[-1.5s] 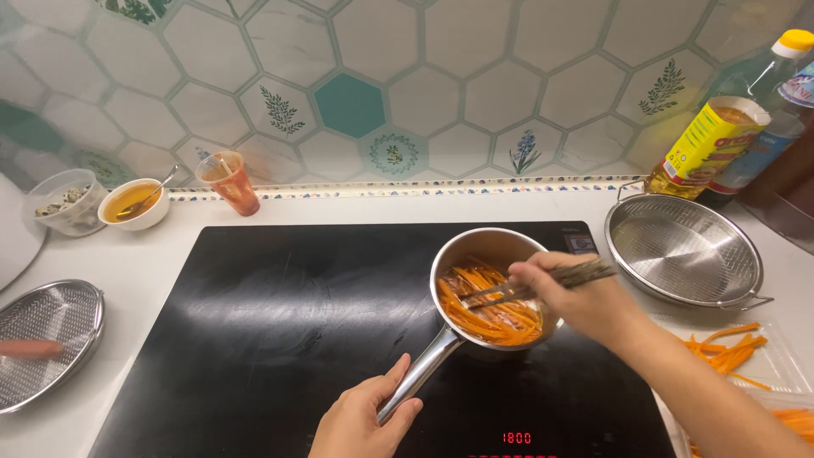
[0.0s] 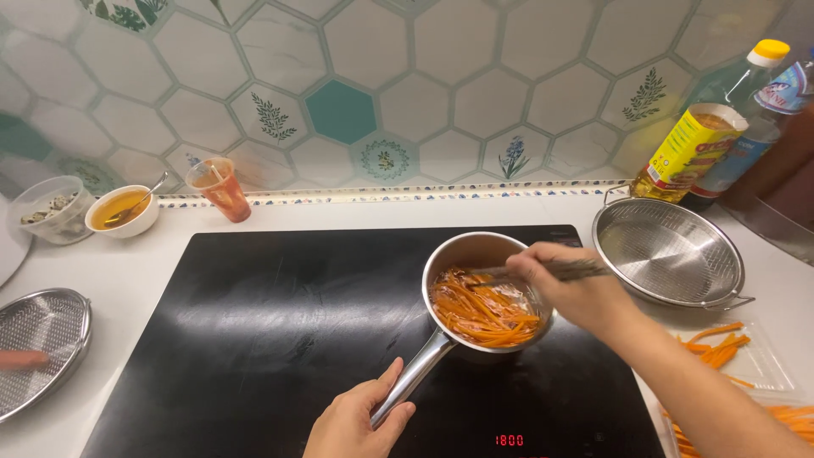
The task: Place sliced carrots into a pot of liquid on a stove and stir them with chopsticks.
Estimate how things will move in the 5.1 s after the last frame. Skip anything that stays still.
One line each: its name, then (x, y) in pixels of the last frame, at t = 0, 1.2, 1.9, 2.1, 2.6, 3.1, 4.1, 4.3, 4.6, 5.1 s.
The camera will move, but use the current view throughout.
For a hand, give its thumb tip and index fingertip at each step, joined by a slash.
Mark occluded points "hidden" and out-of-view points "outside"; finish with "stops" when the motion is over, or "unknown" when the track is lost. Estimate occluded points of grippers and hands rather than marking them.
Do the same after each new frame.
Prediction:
pair of dark wooden chopsticks: (537, 271) (564, 275) (563, 290) (569, 278) (549, 289) (585, 274) (551, 277) (551, 266) (543, 277) (563, 269)
right hand: (518, 265)/(516, 266) (544, 261)/(536, 272) (544, 275)/(545, 291) (550, 263)/(549, 278) (529, 275)/(520, 287) (564, 246)/(567, 265) (531, 270)/(528, 270) (529, 263)/(526, 261) (523, 270)/(517, 271) (547, 259)/(541, 264)

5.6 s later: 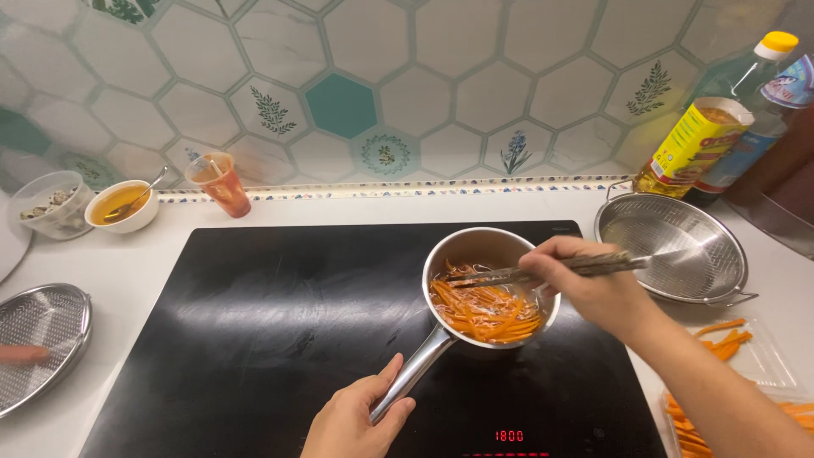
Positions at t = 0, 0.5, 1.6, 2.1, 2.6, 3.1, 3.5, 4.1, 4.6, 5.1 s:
pair of dark wooden chopsticks: (547, 271) (536, 286) (518, 282) (516, 276) (562, 280) (547, 299) (552, 307) (561, 301) (568, 292) (573, 302)
right hand: (531, 264)/(523, 264) (521, 274)/(512, 284) (502, 280)/(501, 282) (495, 273)/(495, 274) (547, 268)/(539, 278) (533, 288)/(528, 291) (539, 299)/(535, 300) (537, 288)/(545, 299) (547, 272)/(551, 286) (553, 285)/(551, 294)

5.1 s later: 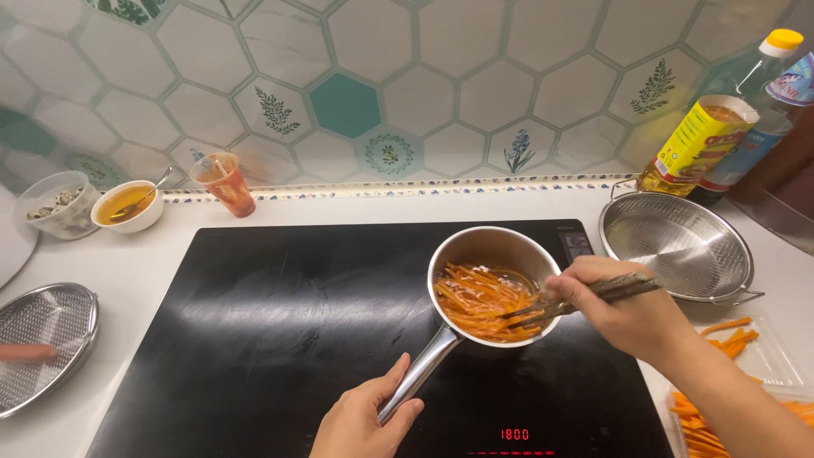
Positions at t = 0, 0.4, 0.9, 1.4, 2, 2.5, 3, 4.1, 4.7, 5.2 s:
pair of dark wooden chopsticks: (579, 300) (594, 285) (597, 282) (578, 254) (575, 287) (565, 276) (541, 267) (529, 296) (553, 286) (537, 305)
right hand: (558, 284)/(556, 292) (581, 254)/(573, 279) (593, 237)/(579, 277) (561, 224)/(553, 247) (538, 269)/(557, 288) (539, 261)/(543, 274) (521, 263)/(518, 260) (500, 286)/(510, 286) (541, 277)/(533, 279) (512, 305)/(516, 299)

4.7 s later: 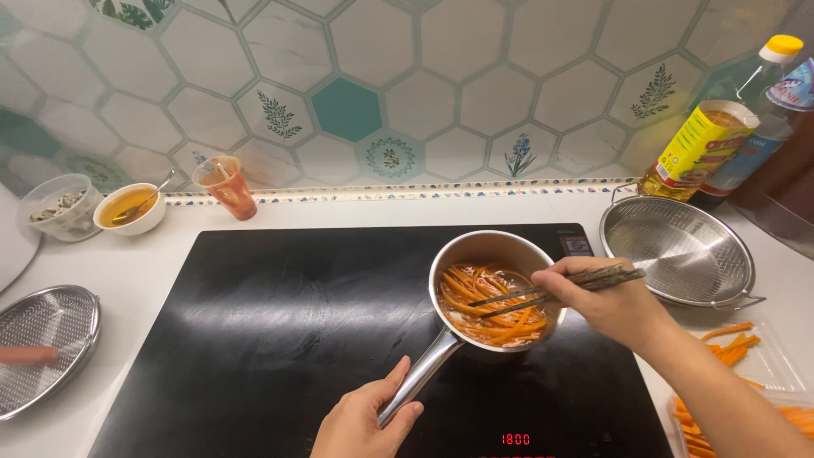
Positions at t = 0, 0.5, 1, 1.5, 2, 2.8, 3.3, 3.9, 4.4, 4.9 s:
pair of dark wooden chopsticks: (557, 290) (541, 309) (558, 280) (557, 285) (567, 282) (596, 269) (572, 301) (563, 284) (564, 289) (548, 290)
right hand: (545, 281)/(537, 283) (516, 309)/(520, 302) (537, 274)/(536, 273) (542, 271)/(541, 280) (555, 268)/(548, 275) (575, 240)/(577, 265) (550, 268)/(556, 299) (546, 274)/(544, 277) (547, 280)/(542, 285) (533, 285)/(531, 287)

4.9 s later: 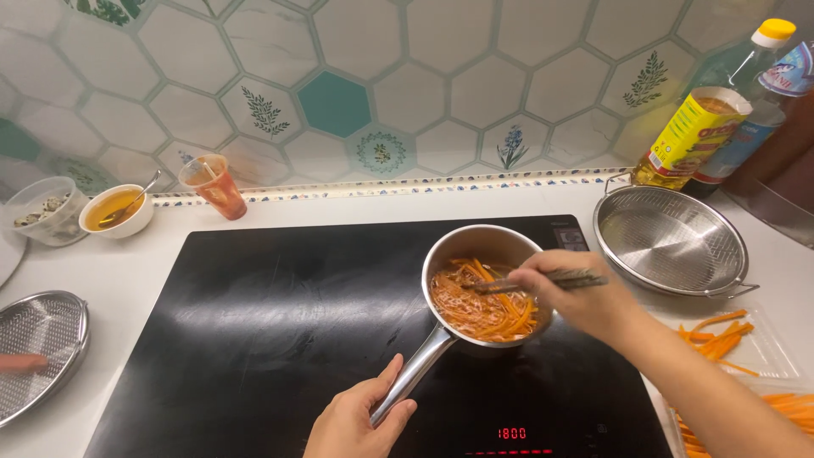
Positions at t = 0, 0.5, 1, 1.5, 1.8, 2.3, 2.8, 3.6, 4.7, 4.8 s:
pair of dark wooden chopsticks: (537, 282) (528, 272) (569, 265) (571, 275) (574, 264) (577, 269) (578, 265) (516, 288) (600, 287) (597, 284)
batch of wet carrot strips: (483, 302) (482, 305) (483, 307) (483, 308) (481, 304) (480, 303) (481, 304) (481, 308) (501, 315) (502, 315)
left hand: (413, 403)/(397, 355) (414, 404)/(398, 356) (411, 407)/(401, 360) (410, 409)/(397, 357) (411, 407)/(395, 358) (413, 404)/(399, 358) (413, 409)/(396, 358) (414, 407)/(398, 360) (430, 399)/(408, 352) (429, 393)/(408, 351)
right hand: (521, 278)/(519, 280) (504, 273)/(504, 271) (548, 241)/(546, 259) (541, 254)/(550, 276) (556, 249)/(554, 253) (556, 249)/(553, 254) (555, 243)/(553, 248) (509, 294)/(510, 290) (588, 264)/(578, 269) (589, 256)/(576, 267)

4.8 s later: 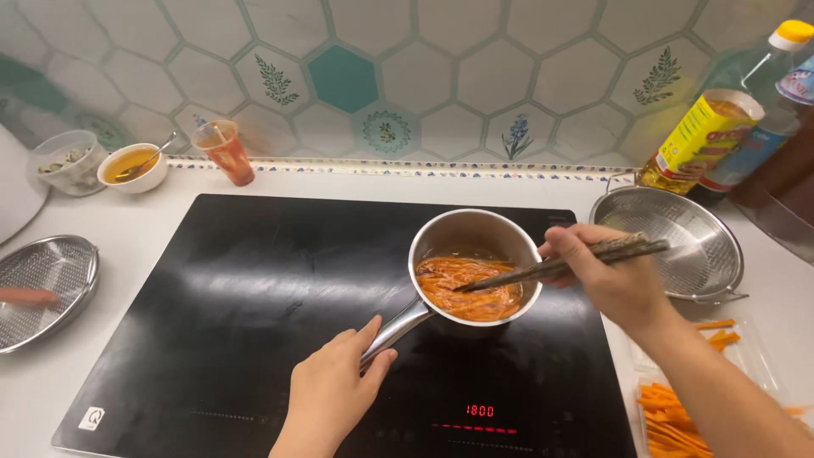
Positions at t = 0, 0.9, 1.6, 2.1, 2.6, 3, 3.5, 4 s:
pair of dark wooden chopsticks: (562, 267) (517, 277) (535, 248) (525, 253) (550, 246) (557, 253) (556, 258) (538, 277)
right hand: (557, 239)/(544, 249) (499, 268)/(502, 272) (528, 228)/(522, 238) (512, 242)/(513, 248) (538, 236)/(534, 239) (533, 246)/(536, 247) (533, 244)/(537, 247) (518, 275)/(522, 277)

